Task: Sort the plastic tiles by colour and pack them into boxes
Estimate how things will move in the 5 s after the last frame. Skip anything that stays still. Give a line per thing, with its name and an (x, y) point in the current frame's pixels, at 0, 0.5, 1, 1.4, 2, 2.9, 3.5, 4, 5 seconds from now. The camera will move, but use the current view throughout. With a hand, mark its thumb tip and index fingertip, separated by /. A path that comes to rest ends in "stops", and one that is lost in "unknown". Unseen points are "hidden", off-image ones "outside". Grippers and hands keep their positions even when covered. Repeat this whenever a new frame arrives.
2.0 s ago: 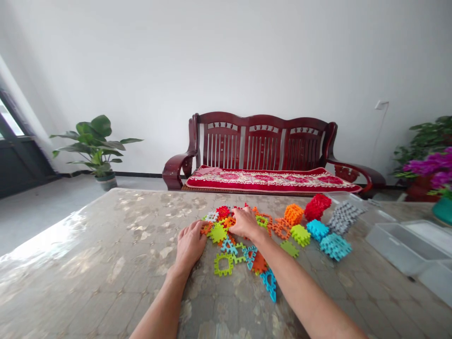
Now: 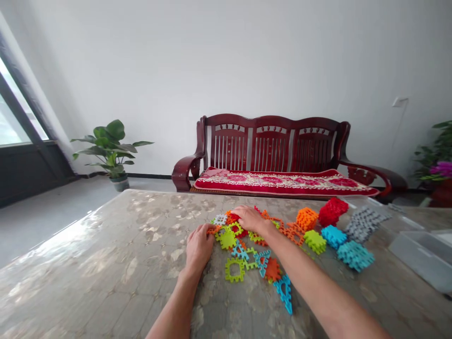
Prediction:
orange square frame tile: (232, 218) (232, 218) (232, 219) (253, 223) (275, 236) (273, 243) (278, 232) (309, 207) (309, 212)
right hand: (242, 220)/(229, 215) (241, 220)/(225, 208) (239, 222)/(230, 219) (262, 222)/(253, 223) (287, 242)/(269, 227) (276, 244)/(278, 229) (281, 239)/(279, 222) (315, 213)/(312, 209) (286, 258)/(274, 250)

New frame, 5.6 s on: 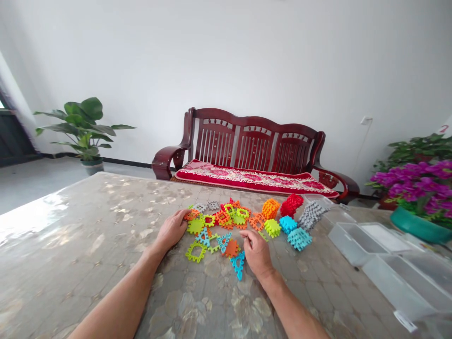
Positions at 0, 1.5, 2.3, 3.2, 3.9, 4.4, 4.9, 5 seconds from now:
grey plastic tile: (200, 208) (200, 208) (200, 208) (202, 207) (316, 195) (334, 213) (321, 233) (318, 237)
left hand: (184, 223)/(192, 213) (184, 224)/(197, 216) (183, 225)/(195, 217) (183, 225)/(194, 222) stops
right hand: (248, 240)/(238, 235) (242, 244)/(231, 242) (237, 233)/(230, 230) (204, 212)/(203, 207) (314, 199)/(317, 195) (331, 217)/(337, 211) unknown

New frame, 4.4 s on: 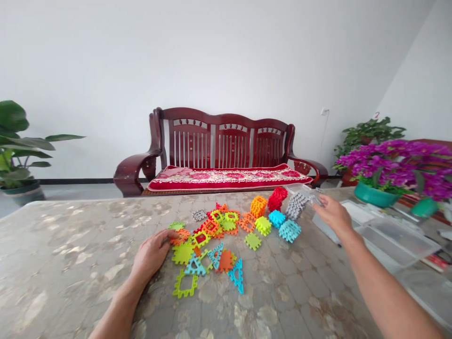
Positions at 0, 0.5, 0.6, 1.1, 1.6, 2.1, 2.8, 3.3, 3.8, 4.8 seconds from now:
grey plastic tile: (316, 201) (307, 221) (305, 225) (304, 230) (304, 230) (304, 230) (304, 230) (304, 230) hidden hidden
grey plastic tile: (199, 215) (199, 215) (199, 215) (199, 215) (200, 215) (199, 208) (248, 229) (244, 234) (307, 224) (304, 228)
left hand: (166, 245)/(177, 239) (165, 245)/(176, 239) (165, 245)/(176, 238) (165, 245)/(177, 239) (165, 246)/(178, 239) (168, 244)/(178, 237) (174, 239)/(179, 235) stops

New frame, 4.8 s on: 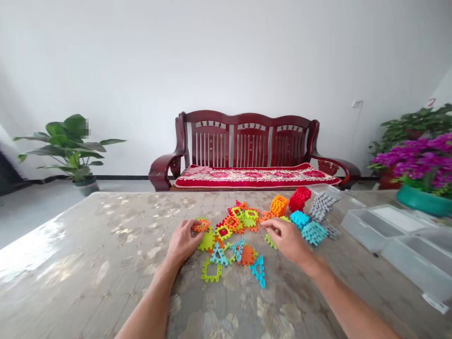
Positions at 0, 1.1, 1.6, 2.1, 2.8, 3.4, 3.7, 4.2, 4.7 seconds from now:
grey plastic tile: hidden (213, 219) (259, 218) (257, 222) (343, 219) (335, 230) hidden hidden hidden
right hand: (270, 230)/(261, 226) (218, 224)/(209, 216) (263, 220)/(259, 213) (257, 229)/(256, 220) (337, 223)/(343, 216) (334, 231)/(335, 223) (317, 232)/(328, 217) (312, 236)/(321, 218) (309, 232)/(310, 220)

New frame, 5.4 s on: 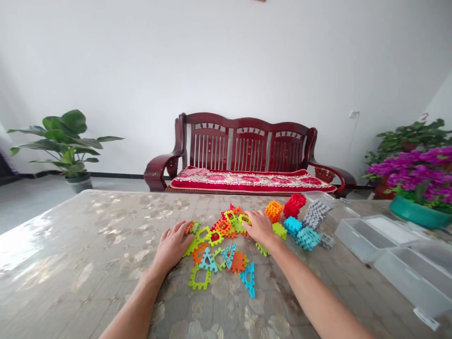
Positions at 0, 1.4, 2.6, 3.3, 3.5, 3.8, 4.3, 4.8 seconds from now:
lime green square frame tile: (244, 219) (269, 223) (277, 228) (277, 228) (277, 228) (277, 228) hidden hidden
lime green square frame tile: (230, 216) (230, 216) (231, 216) (231, 217) (235, 217) (269, 216) (280, 225) (276, 228)
right hand: (244, 223)/(244, 214) (269, 228)/(271, 214) (230, 219)/(233, 215) (233, 217)/(232, 209) (241, 214)/(237, 211) (276, 215)/(273, 210) (289, 221)/(285, 218) (275, 229)/(272, 222)

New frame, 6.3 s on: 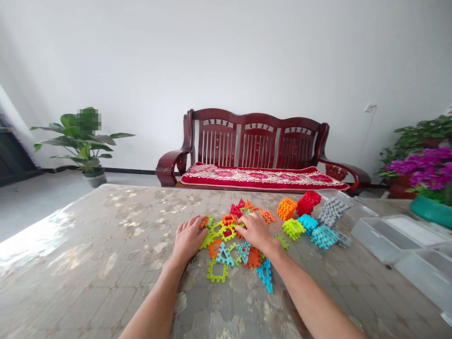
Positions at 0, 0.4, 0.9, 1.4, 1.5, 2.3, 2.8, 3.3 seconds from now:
lime green square frame tile: (246, 214) (267, 225) (295, 225) (293, 225) (292, 225) (297, 224) stops
solid lime green square tile: (281, 241) (281, 241) (281, 241) (281, 241) (281, 241) (280, 241) (280, 236) (281, 231)
solid lime green square tile: (254, 227) (254, 227) (254, 227) (254, 227) (254, 227) (254, 227) (253, 228) (277, 226)
right hand: (239, 226)/(239, 225) (269, 221)/(266, 215) (301, 224)/(300, 218) (295, 229)/(294, 221) (295, 228)/(293, 221) (280, 245)/(275, 239) (260, 237)/(255, 226) (283, 225)/(278, 216)

